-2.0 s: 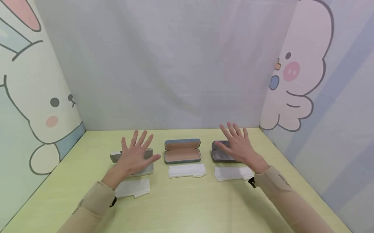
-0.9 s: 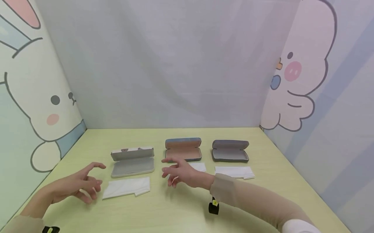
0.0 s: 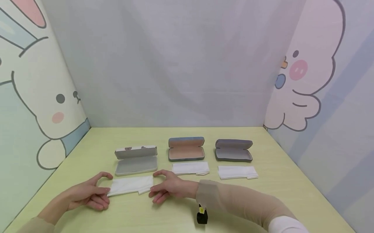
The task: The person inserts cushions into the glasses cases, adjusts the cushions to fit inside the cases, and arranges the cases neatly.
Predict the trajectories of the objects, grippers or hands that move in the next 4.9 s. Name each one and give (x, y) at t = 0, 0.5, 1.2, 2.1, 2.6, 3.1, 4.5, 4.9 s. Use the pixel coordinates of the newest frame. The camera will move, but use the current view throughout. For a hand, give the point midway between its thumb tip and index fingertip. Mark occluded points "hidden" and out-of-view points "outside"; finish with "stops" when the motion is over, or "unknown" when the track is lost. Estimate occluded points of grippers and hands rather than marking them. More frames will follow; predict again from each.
white folded cloth cushion: (131, 186) (131, 186) (132, 185) (135, 164) (136, 165) stops
left hand: (107, 186) (109, 187) (112, 190) (114, 170) (118, 169) (117, 170) (117, 165) (117, 166)
right hand: (149, 185) (147, 184) (147, 185) (151, 163) stops

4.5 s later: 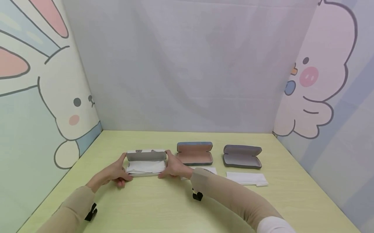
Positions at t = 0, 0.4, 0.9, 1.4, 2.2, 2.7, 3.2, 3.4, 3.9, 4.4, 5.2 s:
left hand: (127, 167) (127, 167) (126, 167) (130, 171) (130, 170) (130, 171) (129, 172) (128, 172) (153, 162) (178, 170) (181, 173)
right hand: (159, 166) (160, 165) (159, 168) (159, 168) (158, 169) (158, 169) (158, 171) (159, 169) (183, 157) (214, 166) (215, 173)

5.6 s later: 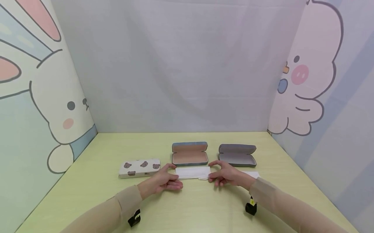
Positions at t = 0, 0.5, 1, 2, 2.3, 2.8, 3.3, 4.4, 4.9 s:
white folded cloth cushion: (193, 173) (193, 172) (193, 172) (190, 156) stops
left hand: (177, 173) (178, 174) (179, 176) (176, 159) (176, 160) (173, 158) (175, 159) stops
right hand: (209, 173) (208, 173) (207, 175) (205, 157) (204, 159) (204, 153) stops

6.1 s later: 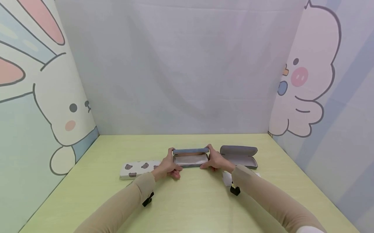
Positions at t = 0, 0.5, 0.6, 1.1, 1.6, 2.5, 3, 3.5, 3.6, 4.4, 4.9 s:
white folded cloth cushion: (228, 180) (228, 180) (228, 180) (228, 180) (228, 180) (228, 180) (244, 179) (244, 179) (244, 179) (245, 177) (244, 165)
left hand: (178, 161) (179, 162) (178, 162) (179, 157) (215, 171) (227, 177) (228, 178) (229, 179) (229, 179) (228, 181) (230, 170)
right hand: (202, 159) (202, 161) (202, 161) (209, 154) (244, 162) (265, 178) (263, 179) (262, 180) (261, 179) (261, 181) (261, 170)

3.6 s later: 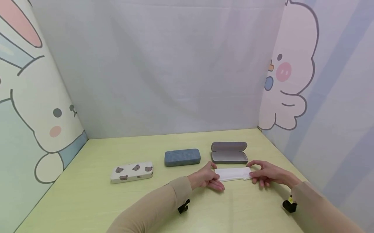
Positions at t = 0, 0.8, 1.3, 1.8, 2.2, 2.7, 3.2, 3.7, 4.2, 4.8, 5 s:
white folded cloth cushion: (234, 174) (234, 173) (233, 161) (230, 156) stops
left hand: (220, 175) (219, 177) (221, 167) (217, 158) (216, 159) (216, 160) (212, 152) (218, 155) stops
right hand: (251, 174) (251, 176) (251, 164) (246, 158) (245, 159) (245, 159) (246, 157) (244, 156) stops

